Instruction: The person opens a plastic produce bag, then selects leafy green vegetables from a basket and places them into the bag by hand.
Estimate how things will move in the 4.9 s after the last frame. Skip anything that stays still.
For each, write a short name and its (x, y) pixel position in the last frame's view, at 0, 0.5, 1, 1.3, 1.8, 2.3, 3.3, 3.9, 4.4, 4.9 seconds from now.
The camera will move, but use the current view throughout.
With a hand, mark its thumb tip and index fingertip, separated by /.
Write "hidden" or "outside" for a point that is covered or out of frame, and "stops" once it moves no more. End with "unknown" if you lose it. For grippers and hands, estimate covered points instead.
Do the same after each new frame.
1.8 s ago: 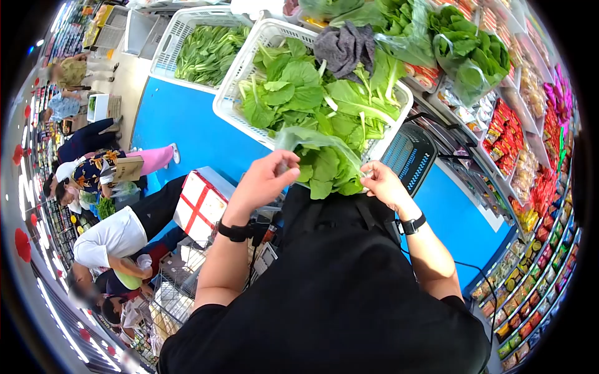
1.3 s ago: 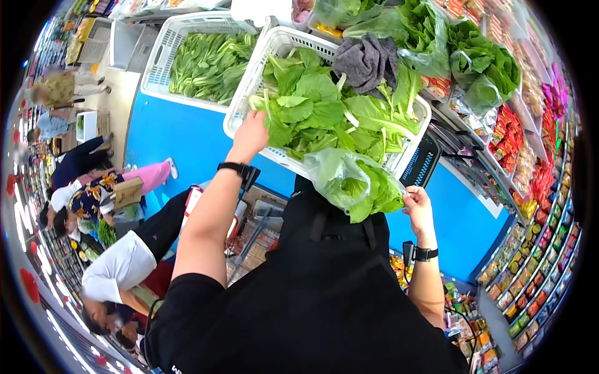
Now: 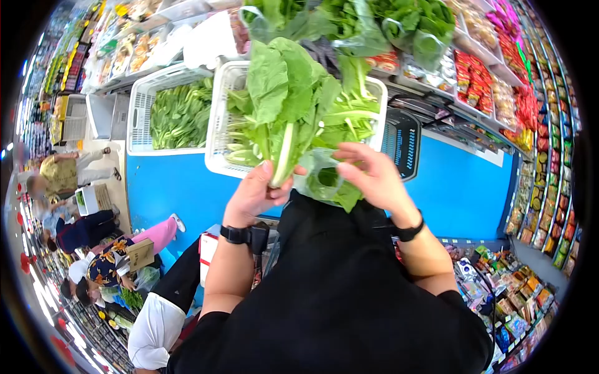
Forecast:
clear plastic produce bag of greens: (328, 178) (328, 178) (328, 178) (328, 178) (328, 178) (328, 178) (329, 176) (338, 185) stops
long leafy green with pale stalk: (286, 103) (376, 117) (380, 119) (368, 120) (395, 134) (386, 178) (392, 175) (361, 189) (357, 197) (350, 194)
left hand: (265, 155)/(298, 167) (363, 175)/(350, 158) (346, 187)/(362, 168) (351, 185)/(358, 165) (347, 186)/(346, 163) (346, 169)/(348, 161) (285, 171)/(293, 162) (300, 172)/(304, 179) (290, 174)/(295, 182) (296, 174)/(300, 181)
right hand: (339, 166)/(340, 145) (366, 165)/(366, 148) (382, 171)/(383, 153) (389, 159)/(388, 151) (431, 120)/(398, 89) (393, 182)/(377, 126) (380, 147)/(364, 130) (333, 183)/(336, 166) (366, 187)/(353, 176) (326, 177)/(327, 171)

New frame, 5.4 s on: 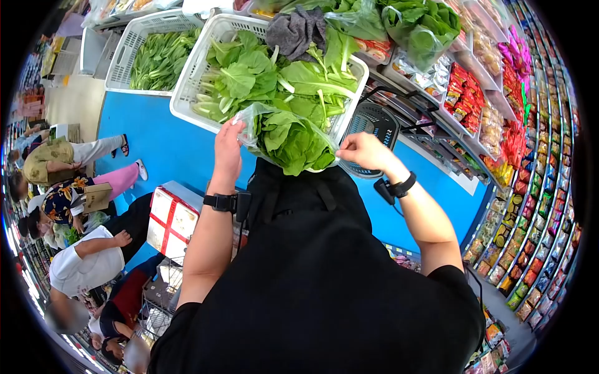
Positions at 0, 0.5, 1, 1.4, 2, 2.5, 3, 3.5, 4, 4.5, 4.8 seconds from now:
clear plastic produce bag of greens: (288, 140) (303, 134) (312, 132) (318, 138) (302, 139) (280, 136) (279, 130) (260, 117) (254, 120) (256, 118) (246, 108)
left hand: (238, 120)/(243, 118) (253, 117)/(254, 121) (248, 120)/(253, 131) (264, 128)/(265, 135) (263, 127)/(267, 116) (255, 127)/(256, 123) (279, 137)/(277, 138) (235, 122)/(232, 126) (201, 117)/(199, 120) (194, 105)/(191, 106) (210, 77)/(213, 64)
right hand: (340, 150)/(346, 151) (343, 136)/(343, 138) (350, 123)/(349, 130) (361, 132)/(362, 136) (317, 153)/(309, 136) (294, 141)/(292, 134) (344, 128)/(347, 120) (327, 131)/(327, 126) (327, 111)/(326, 109) (283, 104)/(287, 108) (276, 123)/(280, 107)

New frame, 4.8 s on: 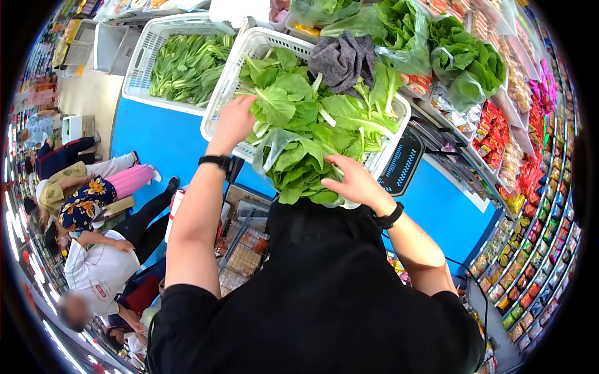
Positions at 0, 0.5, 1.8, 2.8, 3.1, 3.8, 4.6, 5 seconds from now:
round-leafed green vegetable: (279, 101) (279, 105) (256, 84) (256, 75) (253, 80) stops
left hand: (250, 109)/(252, 93) (275, 107)/(278, 88) (255, 107)/(254, 100) (264, 88)/(264, 78) (307, 102)/(314, 76) (256, 94)/(261, 86) (299, 93)/(300, 78) (290, 94)/(298, 82)
right hand: (326, 179)/(329, 157) (326, 169)/(328, 156) (326, 165)/(327, 153) (327, 166)/(328, 154) (328, 167)/(330, 155) (330, 163)/(331, 150) (333, 165)/(332, 151) (337, 148)/(342, 133)

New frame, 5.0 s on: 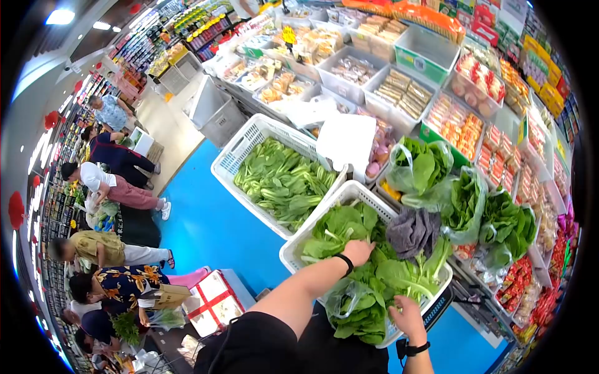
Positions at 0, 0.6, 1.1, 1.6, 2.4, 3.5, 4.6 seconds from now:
clear plastic produce bag of greens: (358, 310) (356, 307) (358, 310) (360, 310) (384, 338) (368, 326) (380, 328)
broad leafy green with pale stalk: (365, 241) (355, 224) (353, 234) (354, 231) (423, 278) (427, 322) (396, 352)
left hand: (364, 250)/(373, 240) (354, 239)/(354, 232) (323, 243)/(326, 240) (323, 241)/(321, 235) (379, 318)/(382, 305) (343, 329)/(333, 309) (376, 315)/(378, 310)
right hand: (391, 308)/(397, 297) (391, 300)/(397, 290) (389, 302)/(394, 291) (395, 300)/(401, 288) (410, 316)/(408, 303) (416, 331)/(421, 318) (392, 351)/(400, 343)

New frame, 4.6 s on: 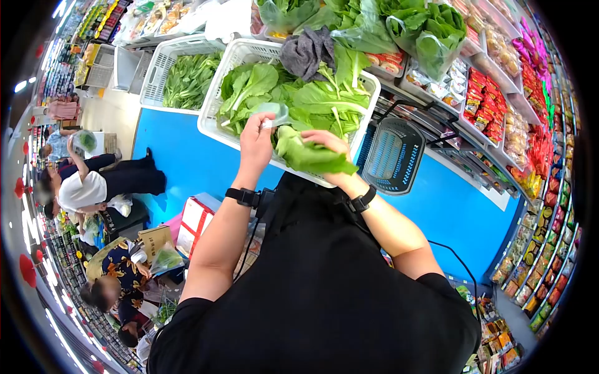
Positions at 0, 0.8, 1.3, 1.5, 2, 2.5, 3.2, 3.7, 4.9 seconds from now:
clear plastic produce bag of greens: (285, 136) (288, 143) (288, 142) (285, 144) (283, 147) (276, 138) (270, 139) stops
broad leafy green with pale stalk: (314, 155) (294, 154) (285, 148) (290, 149) (280, 152) (278, 142) (271, 143) hidden hidden
left hand: (269, 119)/(272, 115) (269, 132)/(267, 125) (258, 110)/(259, 111) (257, 111)/(258, 109) (261, 115)/(260, 117) (253, 122)/(248, 117) (250, 121)/(252, 125) (256, 117)/(259, 120) (243, 119)/(246, 117)
right hand: (308, 154)/(307, 138) (307, 148)/(297, 132) (300, 148)/(293, 126) (307, 150)/(294, 129) (302, 152)/(276, 132) (294, 135)/(287, 129) (291, 155)/(284, 136) (269, 157)/(264, 136) (280, 135)/(268, 130)

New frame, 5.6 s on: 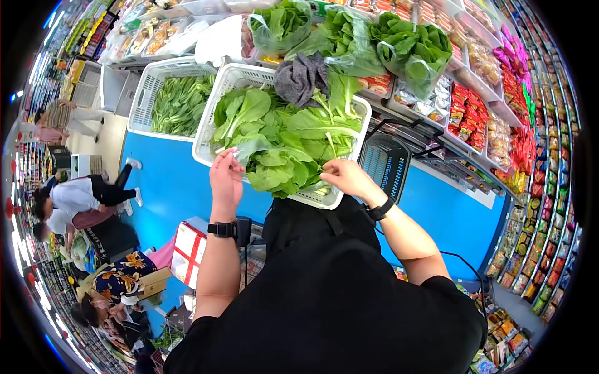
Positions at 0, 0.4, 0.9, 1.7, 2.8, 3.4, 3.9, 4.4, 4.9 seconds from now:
clear plastic produce bag of greens: (278, 167) (280, 169) (279, 168) (284, 159) (288, 155) (294, 152) (299, 142) (285, 145) (284, 166)
left hand: (228, 152)/(233, 147) (226, 150)/(230, 147) (228, 153)/(231, 149) (229, 145)/(232, 139) (234, 143)/(234, 134) (240, 138)/(239, 133) (265, 143)/(262, 138) (222, 132)/(222, 129) (213, 148)/(234, 140)
right hand: (324, 175)/(327, 169) (318, 172)/(321, 176) (315, 182)/(320, 180) (327, 151)/(330, 139) (332, 149)/(334, 129) (346, 140)/(350, 126) (337, 111)/(341, 98) (341, 125)/(333, 111) (333, 173)/(329, 155)

